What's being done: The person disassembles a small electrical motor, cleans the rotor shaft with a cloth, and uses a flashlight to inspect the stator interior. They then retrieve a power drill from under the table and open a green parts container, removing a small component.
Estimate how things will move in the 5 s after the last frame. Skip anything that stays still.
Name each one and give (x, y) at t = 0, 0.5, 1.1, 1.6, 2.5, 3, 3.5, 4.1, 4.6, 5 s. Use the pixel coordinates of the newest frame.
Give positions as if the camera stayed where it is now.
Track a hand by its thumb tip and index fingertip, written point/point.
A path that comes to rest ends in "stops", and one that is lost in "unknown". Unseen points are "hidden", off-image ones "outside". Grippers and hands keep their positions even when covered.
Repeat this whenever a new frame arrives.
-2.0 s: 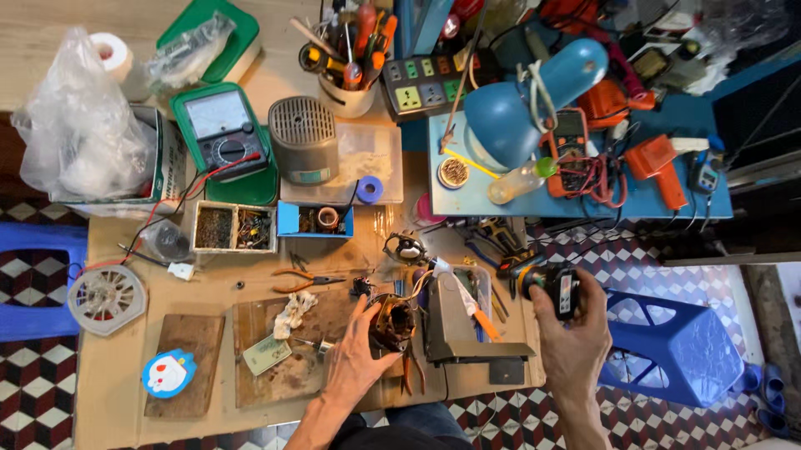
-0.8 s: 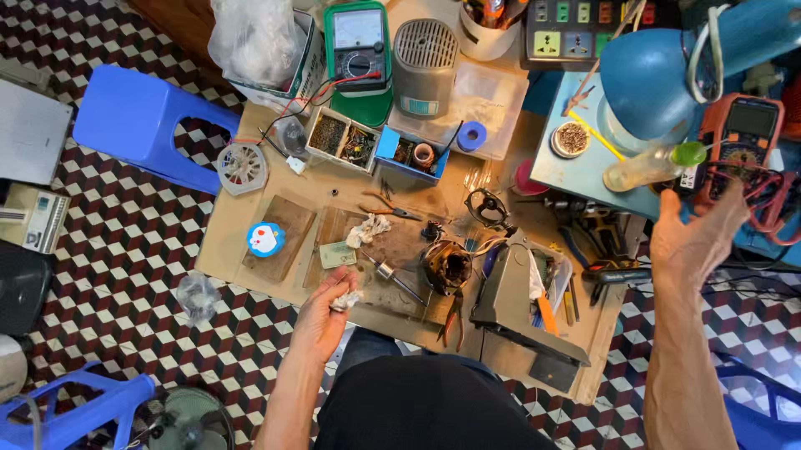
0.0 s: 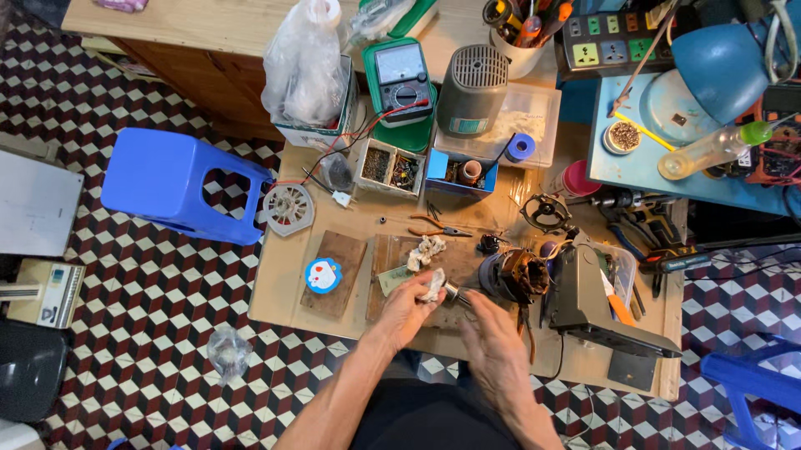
crumpled white cloth: (433, 288) (409, 252) (435, 248) (381, 259) stops
wooden cabinet door: (175, 72) (175, 72) (175, 72) (175, 72) (175, 72) (175, 72) (175, 72) (188, 91) (118, 104) (123, 112)
left hand: (426, 279)/(438, 268) (416, 266)/(424, 268) (379, 164)/(382, 154) (243, 256)/(236, 244) (147, 242)/(154, 232) (66, 202)/(74, 193) (134, 158)/(142, 151) (155, 143)/(162, 141) (108, 107)/(80, 100) (172, 141)/(177, 129)
right hand: (464, 325)/(472, 295) (425, 278)/(420, 253) (441, 266)/(455, 233) (344, 257)/(353, 215) (136, 241)/(161, 207) (112, 204)/(144, 177) (152, 107)/(178, 120) (181, 85)/(213, 100) (137, 210)/(147, 203) (230, 122)/(234, 119)

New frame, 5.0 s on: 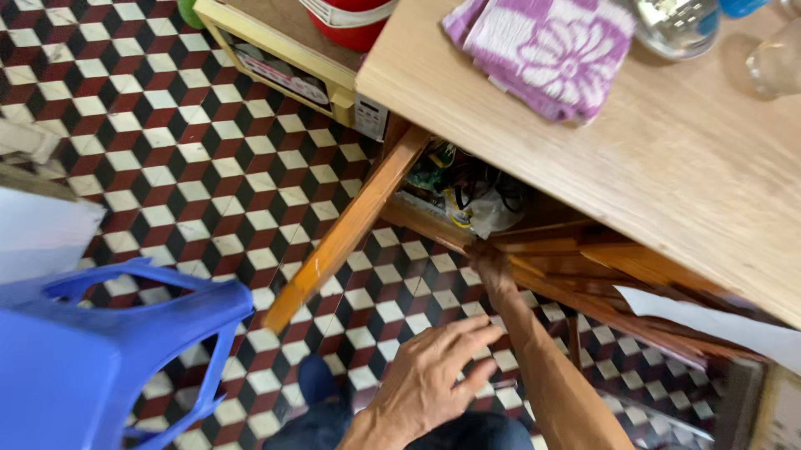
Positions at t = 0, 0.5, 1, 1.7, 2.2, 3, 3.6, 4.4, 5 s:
wooden cabinet door: (344, 235) (344, 235) (344, 235) (344, 235) (344, 235) (388, 291) (576, 360) stops
red corded power drill: hidden (470, 154) (460, 201) (453, 312) (458, 438) outside hidden outside outside
left hand: (490, 368)/(491, 331) (437, 319)/(427, 286) (435, 299)/(420, 270) (432, 280)/(463, 290) (479, 446)/(435, 398) (371, 425)/(351, 363) unknown
right hand: (464, 248)/(464, 237) (475, 174)/(469, 164) (488, 227)/(489, 230) (517, 355)/(510, 357) outside outside outside outside unknown

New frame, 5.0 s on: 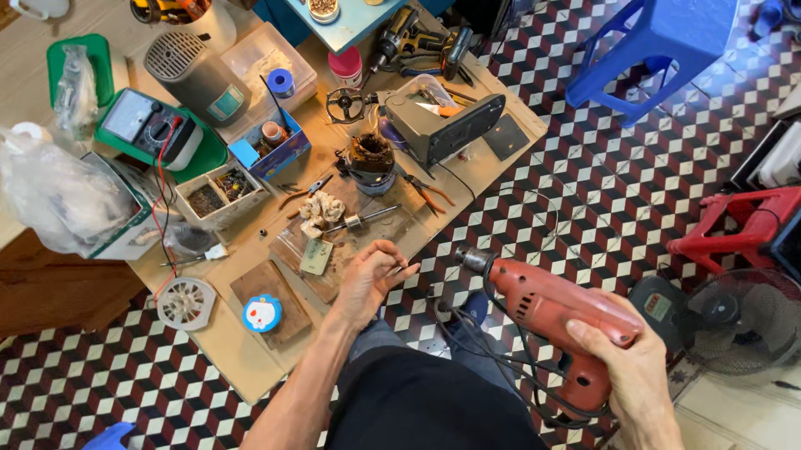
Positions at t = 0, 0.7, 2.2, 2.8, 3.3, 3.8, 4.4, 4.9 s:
red corded power drill: (561, 312) (605, 232) (480, 245) (302, 368) (312, 369) (308, 275) (290, 278) (290, 278)
small pale green card: (315, 256) (315, 256) (315, 256) (315, 256) (315, 256) (315, 256) (335, 256) (292, 302)
left hand: (397, 256)/(399, 249) (547, 223)/(550, 229) (481, 225)/(473, 218) (263, 360)/(289, 329) (291, 359)/(293, 344) (301, 252)/(303, 248) (343, 266)/(314, 244) (306, 303)/(266, 300)
right hand: (572, 324)/(586, 292) (628, 235)/(625, 207) (517, 292)/(509, 228) (664, 200)/(657, 178) unknown

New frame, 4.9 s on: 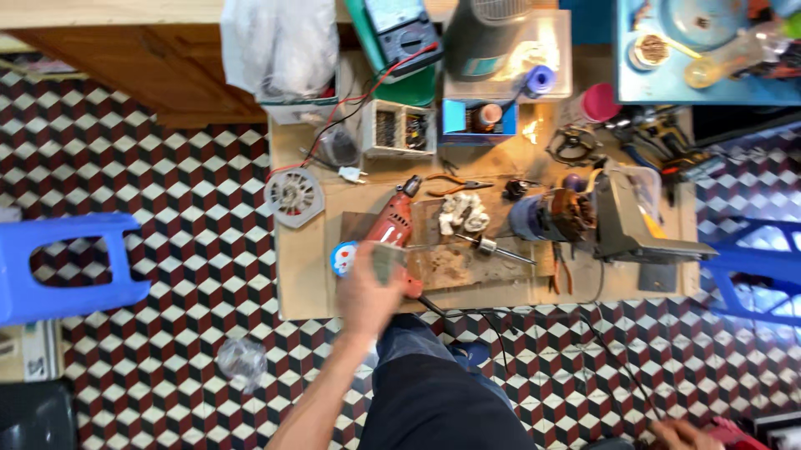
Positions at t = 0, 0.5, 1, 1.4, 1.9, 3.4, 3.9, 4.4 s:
small pale green card: (387, 262) (322, 254) (300, 243) stops
analog multimeter: (403, 31) (403, 31) (403, 31) (403, 31) (388, 11) (275, 15) stops
green-lidded plastic container: (400, 56) (400, 56) (400, 56) (400, 56) (400, 56) (390, 34) (396, 61) (395, 65)
left hand: (397, 272)/(371, 246) (345, 240)/(300, 231) (414, 150)/(384, 134) (360, 41)/(345, 27) (301, 162)/(287, 153) (373, 80)/(363, 68) (377, 93)/(357, 77) (396, 96)/(358, 70)
right hand: (643, 396)/(646, 394) (649, 349)/(649, 347) (495, 283)/(491, 260) (419, 96)/(432, 70) (374, 55)/outside (383, 31)/(426, 3) (388, 41)/(408, 26) outside

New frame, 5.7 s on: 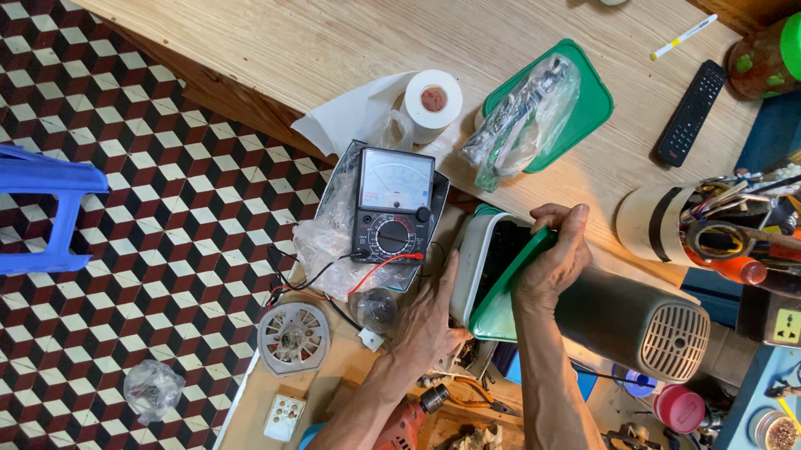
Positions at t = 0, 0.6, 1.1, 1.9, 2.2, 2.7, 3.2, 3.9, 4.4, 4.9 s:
green-lidded plastic container: (501, 278) (502, 269) (472, 235) stops
green-lidded plastic container: (551, 105) (551, 105) (551, 105) (563, 112) (519, 234) (526, 257) (526, 257) (526, 257) (520, 269) (519, 273)
clear plastic bag of parts: (522, 120) (522, 120) (564, 157) (500, 350) (527, 385) (444, 251) (374, 323) (429, 244) (431, 251) (431, 251)
left hand: (471, 338)/(448, 252) (473, 290)/(453, 231) (487, 189)/(468, 141) (568, 147)/(533, 91) (514, 302)/(498, 219) (436, 349)/(400, 293) (357, 372)/(352, 336) (426, 301)/(430, 263) (508, 338)/(467, 245) (487, 337)/(469, 243)
right hand: (588, 211)/(538, 222) (551, 127)/(583, 126) (562, 132)/(621, 105) (502, 336)/(553, 293) (528, 377)/(580, 329) (443, 251)/(505, 196) (374, 332)/(407, 289) (532, 344)/(532, 329) (512, 197)/(529, 182) (601, 191)/(557, 228)

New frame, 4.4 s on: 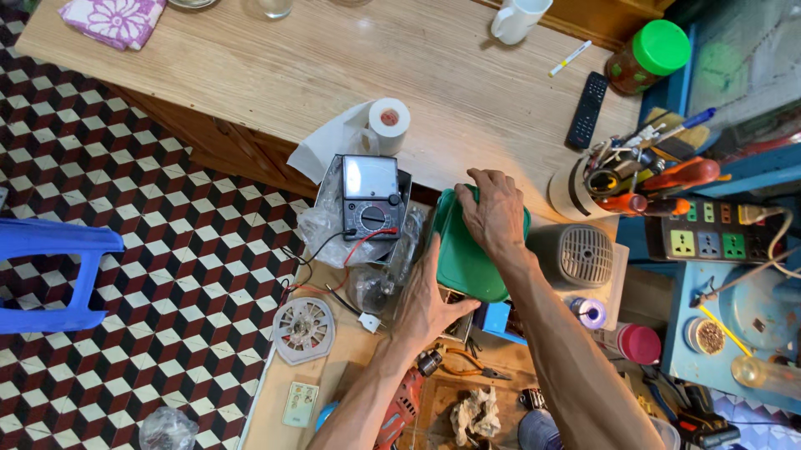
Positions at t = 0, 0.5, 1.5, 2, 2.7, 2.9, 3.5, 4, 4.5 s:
green-lidded plastic container: (442, 219) (442, 219) (442, 219) (448, 228) (455, 240) (458, 238) (455, 225) (436, 220) (386, 316)
green-lidded plastic container: (479, 247) (479, 250) (485, 247) (476, 243) (361, 332) (356, 342) (361, 336) (349, 337) (325, 339)
left hand: (478, 303)/(433, 231) (464, 311)/(437, 234) (443, 254)/(421, 234) (458, 238)/(433, 214) (348, 336)/(319, 308) (342, 348)/(310, 321) (337, 335)/(328, 320) (316, 336)/(322, 328) (314, 338)/(328, 323)
right hand: (460, 189)/(472, 176) (515, 169)/(495, 204) (524, 267)/(532, 257) (506, 260)/(503, 246) (477, 272)/(475, 279) (473, 265)/(470, 275) (463, 247)/(463, 256) (448, 239)/(449, 247) (413, 357)/(412, 333)

